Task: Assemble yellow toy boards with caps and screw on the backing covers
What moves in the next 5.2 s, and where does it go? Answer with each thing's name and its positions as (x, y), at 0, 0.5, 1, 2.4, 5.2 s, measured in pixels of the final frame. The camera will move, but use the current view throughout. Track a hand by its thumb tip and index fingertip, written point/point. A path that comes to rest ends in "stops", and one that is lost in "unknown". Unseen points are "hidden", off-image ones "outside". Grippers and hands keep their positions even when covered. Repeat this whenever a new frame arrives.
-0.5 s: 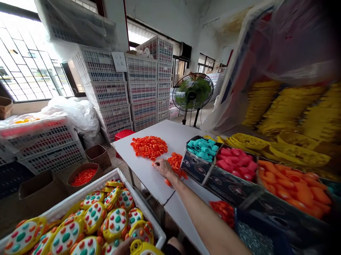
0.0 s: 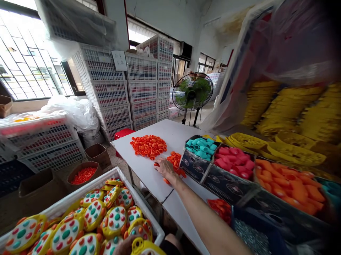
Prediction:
yellow toy board: hidden hidden outside outside (146, 245)
orange oval piece: hidden (159, 168) (157, 169) (146, 205) hidden
right hand: (154, 166)/(155, 162) (160, 168)/(154, 166) (155, 170)/(156, 166) (147, 210)/(143, 202) (148, 167)/(147, 166)

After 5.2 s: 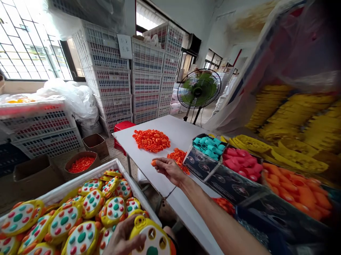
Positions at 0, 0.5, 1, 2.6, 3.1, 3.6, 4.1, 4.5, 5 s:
yellow toy board: (151, 239) outside outside hidden hidden (158, 254) outside outside outside
orange oval piece: (155, 163) (159, 191) (161, 205) hidden hidden hidden hidden hidden hidden
orange oval piece: hidden hidden hidden hidden (159, 150) (163, 167) (159, 239) outside outside
left hand: (145, 235)/(143, 218) (152, 254)/(150, 230) (157, 249)/(157, 231) unknown
right hand: (155, 162)/(153, 160) (157, 195)/(157, 184) (161, 209)/(159, 200) (153, 150)/(154, 145) (157, 151)/(157, 152) (162, 168)/(159, 165) (158, 245)/(152, 240) outside outside

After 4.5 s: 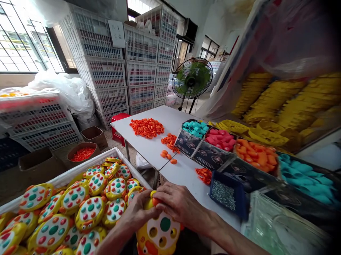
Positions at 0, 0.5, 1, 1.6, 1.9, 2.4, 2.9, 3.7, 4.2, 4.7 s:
yellow toy board: (159, 228) (161, 234) (164, 238) (161, 240) (168, 238) (170, 235) (179, 207) (306, 241) (294, 234) (294, 234)
orange oval piece: (156, 202) (160, 204) (165, 208) (170, 216) (176, 217) (177, 205) (168, 177) hidden hidden hidden
left hand: (164, 211)/(162, 204) (165, 217)/(166, 210) (169, 224)/(168, 216) (171, 234)/(171, 222) (171, 233)/(166, 227) (177, 225)/(170, 220) (170, 186)/(172, 183) (270, 219)/(302, 234) outside outside
right hand: (157, 205)/(152, 201) (161, 208)/(157, 204) (165, 214)/(162, 205) (169, 227)/(166, 209) (175, 221)/(168, 210) (180, 210)/(172, 201) (206, 215)/(199, 200) outside outside outside

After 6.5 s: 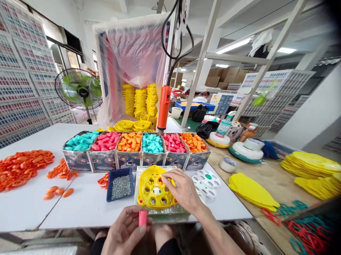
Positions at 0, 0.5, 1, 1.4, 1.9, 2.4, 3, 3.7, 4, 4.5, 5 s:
pink cap: hidden (150, 210) (153, 204) (153, 205) (158, 186) (154, 177) (154, 173) stops
right hand: (163, 180)/(160, 179) (151, 213)/(148, 206) (154, 212)/(146, 197) (156, 210)/(150, 199) (158, 189)/(155, 183) (155, 178)/(149, 176) (155, 175)/(153, 174) (169, 159)/(165, 158) (166, 146)/(163, 146) (152, 146)/(154, 145) (152, 147)/(151, 143)

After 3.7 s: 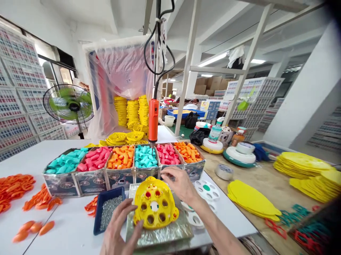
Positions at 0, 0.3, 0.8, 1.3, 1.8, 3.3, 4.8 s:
teal cap: hidden hidden hidden (144, 159) (151, 179) (144, 206) (144, 208)
orange cap: hidden hidden hidden (123, 158) (128, 189) (129, 223) (155, 214)
left hand: (138, 218)/(136, 206) (127, 169)/(127, 167) (127, 161)/(127, 160) (125, 159)/(126, 156) (130, 190)/(132, 183) (132, 226)/(133, 215) (138, 234)/(139, 221)
right hand: (162, 175)/(159, 175) (159, 160)/(156, 160) (145, 161)/(147, 160) (145, 162)/(144, 158) (154, 182)/(149, 176) (146, 208)/(141, 202) (151, 218)/(153, 216)

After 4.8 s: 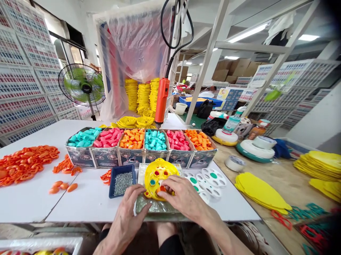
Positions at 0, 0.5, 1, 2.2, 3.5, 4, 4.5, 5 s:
pink cap: hidden hidden hidden (114, 139) (162, 166) (167, 177) (170, 192) hidden
teal cap: hidden hidden hidden (83, 136) (132, 187) (138, 190) (141, 193) (150, 200)
left hand: (146, 202)/(147, 192) (144, 202)/(147, 191) (92, 157)/(95, 153) (85, 134)/(87, 134) (132, 183)/(133, 182) (141, 191)/(141, 188) (143, 194)/(144, 191) (153, 205)/(152, 194)
right hand: (159, 191)/(161, 190) (159, 192)/(156, 190) (122, 145)/(116, 143) (113, 142)/(112, 138) (163, 169)/(160, 160) (171, 180)/(164, 175) (175, 194)/(163, 187) (160, 204)/(156, 196)

